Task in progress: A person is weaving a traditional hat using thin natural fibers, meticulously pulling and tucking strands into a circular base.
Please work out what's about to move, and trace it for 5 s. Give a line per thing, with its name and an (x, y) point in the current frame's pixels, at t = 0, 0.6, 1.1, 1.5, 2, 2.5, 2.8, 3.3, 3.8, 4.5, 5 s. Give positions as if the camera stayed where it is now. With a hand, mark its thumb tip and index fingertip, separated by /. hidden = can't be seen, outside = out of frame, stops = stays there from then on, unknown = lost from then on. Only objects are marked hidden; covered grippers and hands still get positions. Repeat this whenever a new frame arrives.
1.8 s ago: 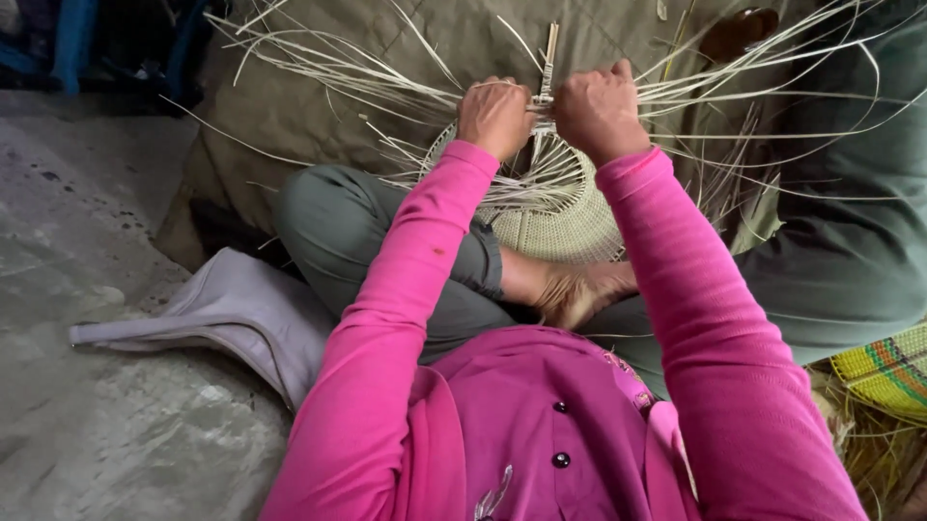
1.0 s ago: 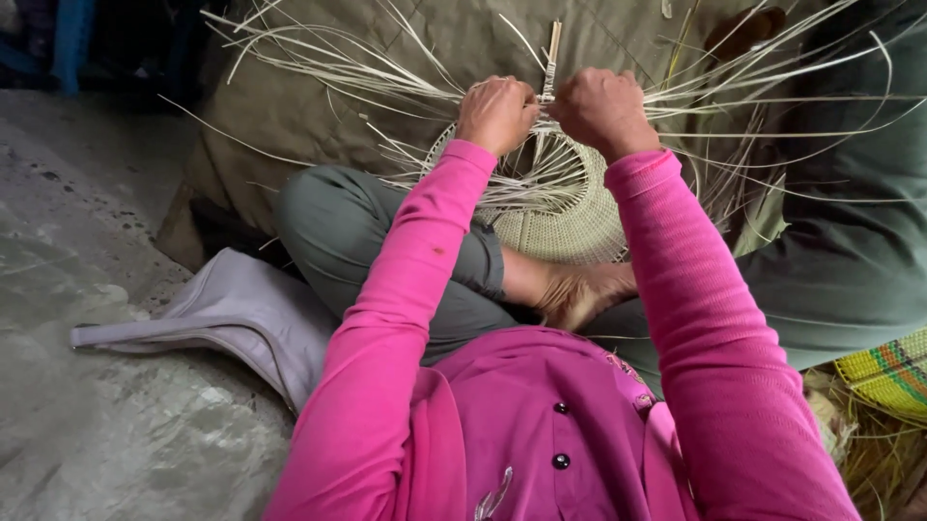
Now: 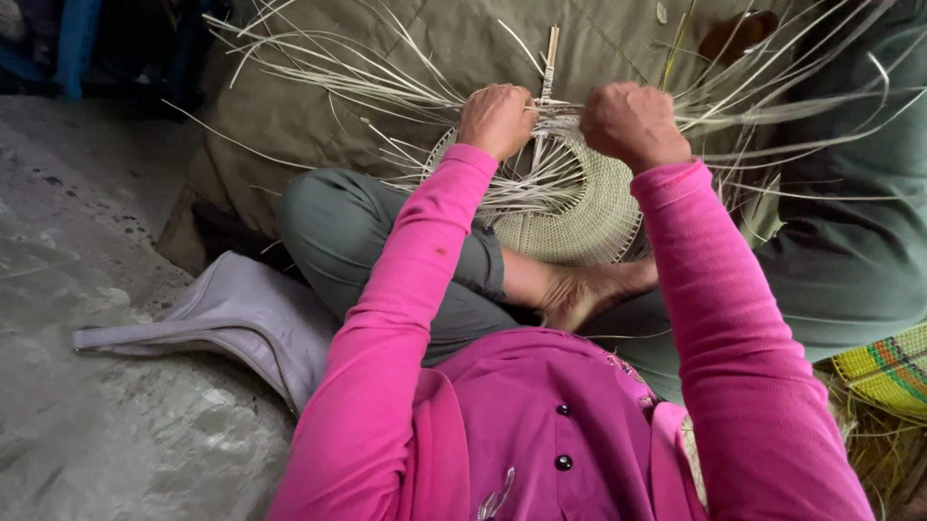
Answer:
left hand: (527, 114)/(526, 110) (530, 121)/(529, 113) (530, 111)/(528, 110) (538, 103)/(511, 122) (529, 130)/(524, 115) (526, 116)/(525, 111) (525, 115)/(523, 108) (532, 129)/(517, 126) (537, 128)/(525, 127) (526, 121)/(526, 119) (470, 79)/(470, 75)
right hand: (602, 101)/(613, 128) (551, 108)/(561, 126) (569, 105)/(574, 123) (577, 110)/(590, 138) (558, 112)/(569, 133) (554, 106)/(566, 122) (568, 107)/(580, 125) (559, 104)/(578, 126) (550, 122)/(564, 126) (557, 130)/(569, 103) (577, 124)/(574, 104)

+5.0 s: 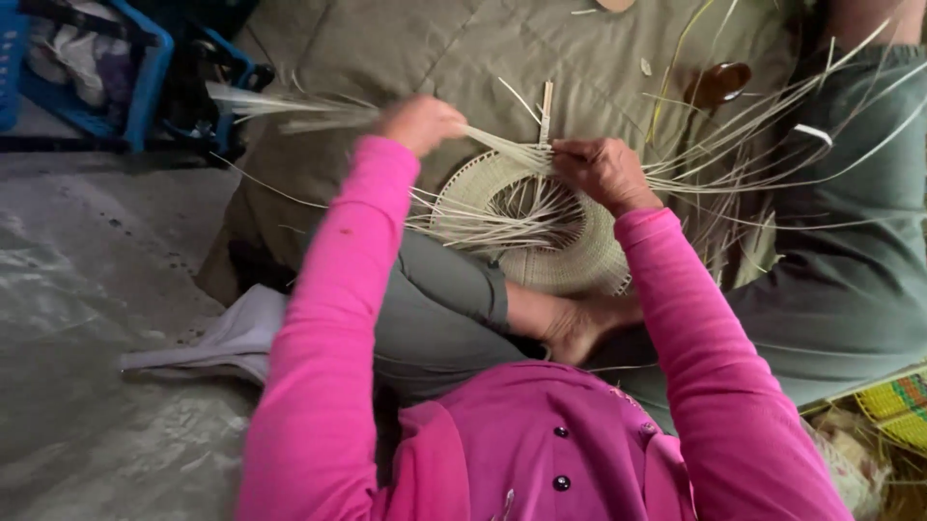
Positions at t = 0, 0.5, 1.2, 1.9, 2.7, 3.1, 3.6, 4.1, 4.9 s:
left hand: (460, 130)/(461, 126) (378, 72)/(378, 40) (544, 177)/(526, 169) (542, 169)/(532, 168) (527, 168)/(528, 167) stops
right hand: (561, 163)/(557, 146) (563, 159)/(560, 145) (554, 155)/(548, 140) (550, 155)/(547, 141) (762, 75)/(761, 53) (553, 158)/(546, 163) (540, 164)/(547, 163) (542, 161)/(551, 167) (538, 174)/(542, 170)

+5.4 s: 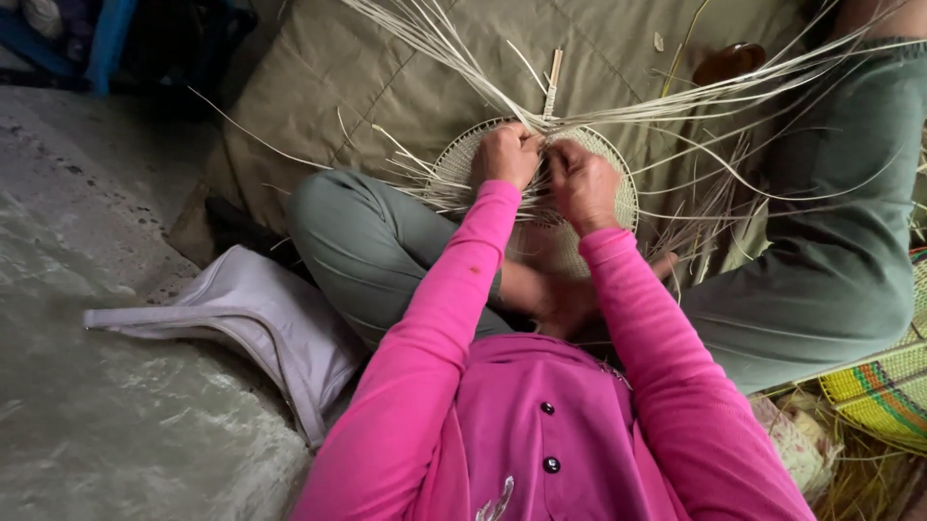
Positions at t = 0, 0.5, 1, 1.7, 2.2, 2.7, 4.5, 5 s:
partly woven straw hat with loose fiber strands: (535, 198) (534, 196) (531, 193) (534, 186) (535, 189) (535, 191) (560, 191) (545, 191)
left hand: (537, 144)/(532, 148) (532, 136)/(537, 141) (540, 144)/(534, 131) (534, 137)/(539, 134) (534, 138)/(537, 136) (532, 141)/(539, 130) outside/(515, 42) (527, 117)/(523, 110)
right hand: (551, 156)/(550, 153) (509, 181)/(514, 186) (547, 162)/(550, 149) (716, 89)/(726, 89) (634, 146)/(624, 140) (553, 139)/(550, 133) (565, 139)/(563, 135) (556, 133)/(558, 131)

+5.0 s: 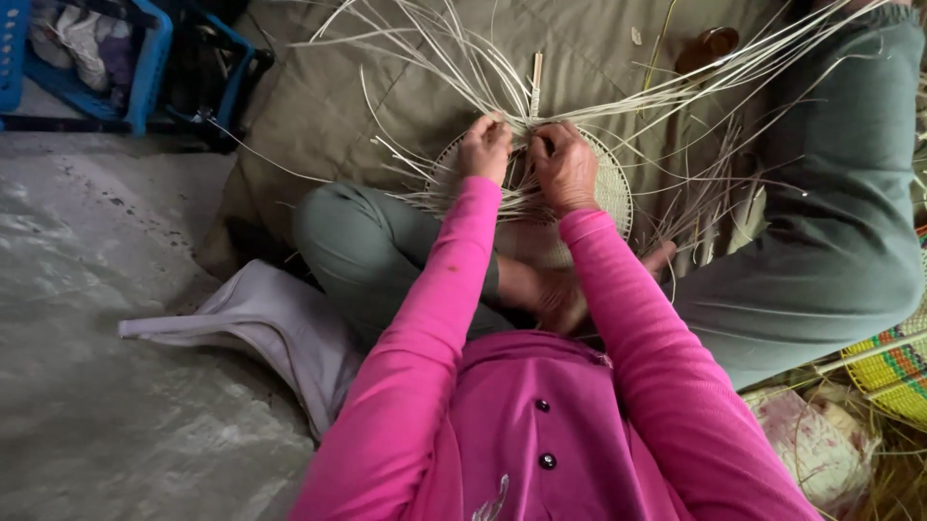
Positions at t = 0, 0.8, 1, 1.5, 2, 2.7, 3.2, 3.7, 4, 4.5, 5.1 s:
left hand: (508, 128)/(505, 121) (526, 144)/(517, 141) (524, 143)/(516, 142) (525, 142)/(519, 142) (546, 105)/(556, 93) (526, 139)/(529, 131) (526, 143)/(526, 135) stops
right hand: (534, 140)/(536, 139) (534, 141)/(533, 137) (532, 140)/(532, 136) (532, 139)/(531, 135) (540, 137)/(536, 136) (534, 133)/(533, 128) (528, 128)/(536, 149) outside (584, 152)/(584, 138) (543, 143)/(540, 145) (561, 134)/(559, 141)

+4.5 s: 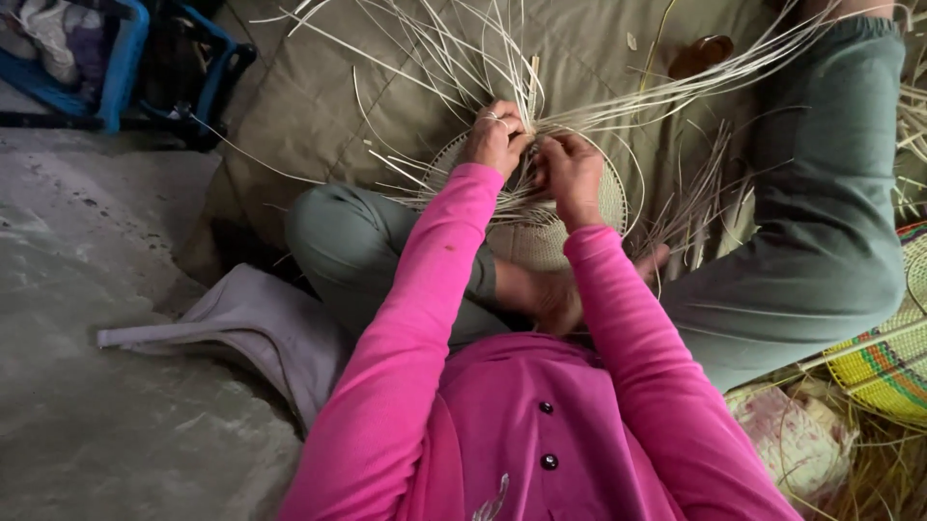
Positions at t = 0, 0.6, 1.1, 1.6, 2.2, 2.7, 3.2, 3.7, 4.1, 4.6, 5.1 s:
right hand: (547, 141)/(543, 143) (565, 132)/(563, 139) (576, 13)/(562, 34) (537, 127)/(544, 119) (548, 141)/(546, 142) (542, 154)/(545, 153) (566, 135)/(562, 134) (530, 153)/(551, 150) (536, 134)/(542, 125) (634, 127)/(638, 120) (675, 105)/(652, 93)

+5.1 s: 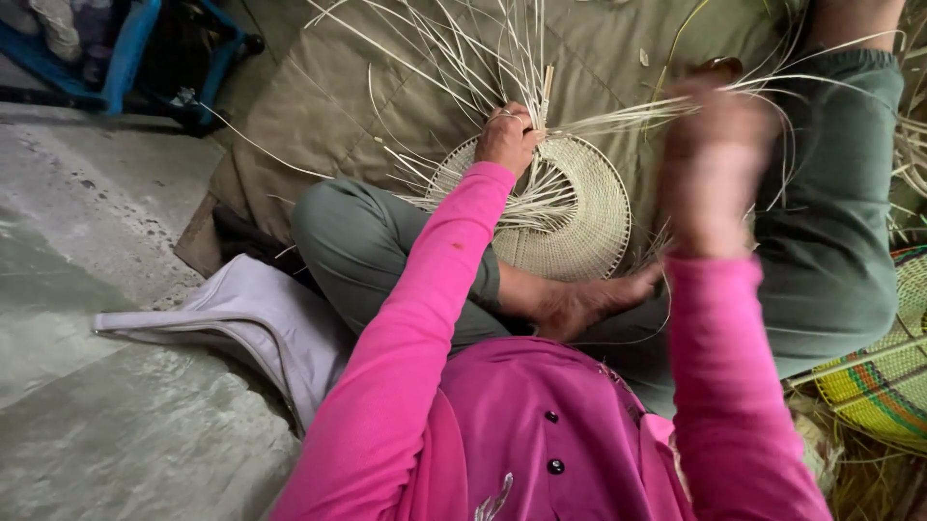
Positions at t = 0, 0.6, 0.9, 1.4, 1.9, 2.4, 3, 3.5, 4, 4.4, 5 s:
left hand: (536, 133)/(533, 134) (538, 136)/(529, 132) (538, 137)/(528, 133) (532, 137)/(528, 133) (529, 125)/(526, 135) (472, 118)/(472, 128) (523, 153)/(516, 144) (528, 148)/(517, 147) (532, 146)/(521, 146) (588, 114)/(569, 136) (539, 136)/(539, 133)
right hand: (691, 115)/(671, 102) (556, 139)/(552, 136) (558, 140)/(557, 142) (540, 145)/(541, 148) (533, 149)/(539, 151) (541, 145)/(541, 151) (538, 146)/(540, 147) (538, 146)/(539, 146) (541, 143)/(541, 140) (546, 137)/(547, 148) (547, 132)/(549, 128)

